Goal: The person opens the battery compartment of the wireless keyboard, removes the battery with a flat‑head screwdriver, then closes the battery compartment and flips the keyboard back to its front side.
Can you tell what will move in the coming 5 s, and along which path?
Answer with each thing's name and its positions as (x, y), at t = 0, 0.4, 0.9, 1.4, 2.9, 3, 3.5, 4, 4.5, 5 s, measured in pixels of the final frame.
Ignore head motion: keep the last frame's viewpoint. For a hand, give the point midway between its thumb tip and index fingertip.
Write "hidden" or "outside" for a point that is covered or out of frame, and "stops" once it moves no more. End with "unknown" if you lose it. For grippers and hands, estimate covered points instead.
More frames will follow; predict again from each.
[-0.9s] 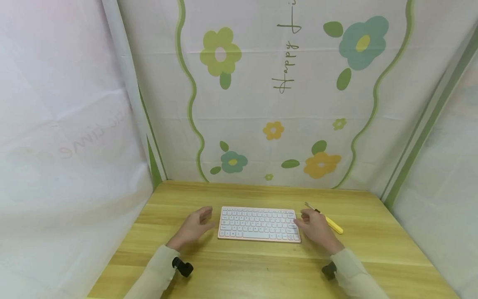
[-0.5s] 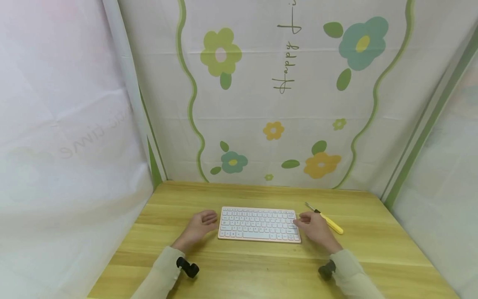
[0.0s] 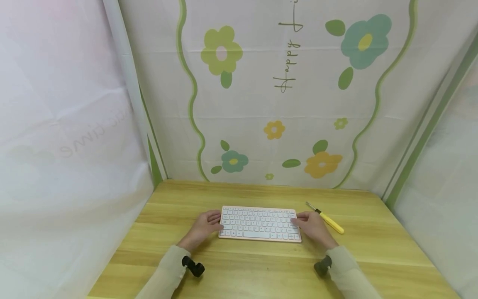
pink wireless keyboard: (259, 223) (260, 223) (259, 222) (258, 221) (254, 188) (248, 193) (235, 200) (240, 205) (257, 215) (259, 224)
left hand: (222, 221) (226, 218) (262, 227) (278, 227) (255, 185) (250, 183) (226, 190) (223, 194) (220, 210) (222, 226)
right hand: (295, 221) (296, 217) (298, 213) (298, 211) (287, 211) (284, 213) (271, 224) (276, 220) (294, 214) (294, 220)

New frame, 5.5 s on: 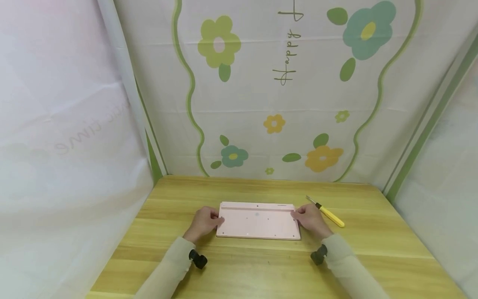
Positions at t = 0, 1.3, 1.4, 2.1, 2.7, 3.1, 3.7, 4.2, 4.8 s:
right hand: (294, 218) (289, 211) (288, 212) (283, 212) (282, 211) (283, 212) (283, 210) (286, 205) (284, 201)

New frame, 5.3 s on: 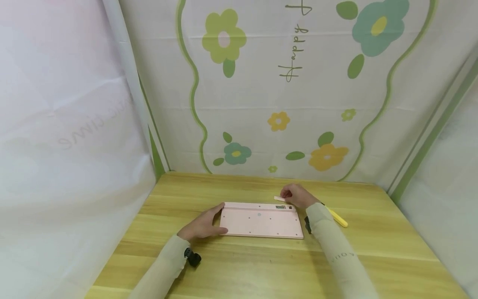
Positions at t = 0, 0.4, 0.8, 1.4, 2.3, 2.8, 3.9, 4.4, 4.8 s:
yellow-handled screwdriver: (330, 212) (330, 212) (330, 212) (330, 212) (331, 212) (330, 211) (324, 203) (309, 203) (305, 201)
right hand: (284, 200) (292, 197) (310, 201) (335, 212) (330, 217) (331, 215) (323, 207) (309, 206) (305, 204)

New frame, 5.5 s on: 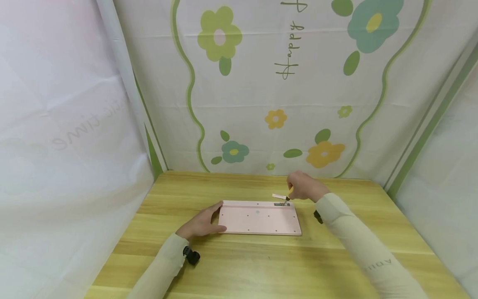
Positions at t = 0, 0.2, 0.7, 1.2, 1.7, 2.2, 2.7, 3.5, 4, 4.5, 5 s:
yellow-handled screwdriver: (291, 193) (293, 191) (301, 196) (306, 202) (314, 200) (328, 202) (328, 207) (325, 211) stops
right hand: (293, 196) (296, 195) (306, 200) (308, 203) (316, 201) (329, 204) (330, 209) (326, 213) (323, 209) (299, 205) (284, 207)

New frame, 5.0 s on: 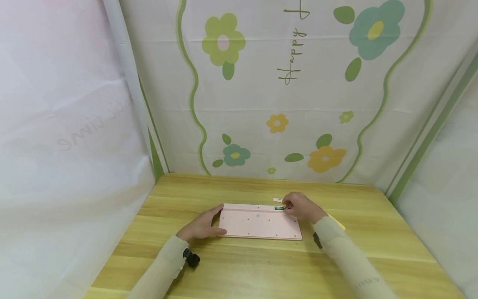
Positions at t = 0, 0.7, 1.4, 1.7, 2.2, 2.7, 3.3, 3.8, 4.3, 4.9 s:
green battery: (280, 208) (280, 208) (279, 203) (270, 197) (260, 194) stops
right hand: (285, 211) (284, 212) (283, 205) (274, 200) (263, 196) (262, 200) (264, 199) (280, 195) (284, 200) (284, 203)

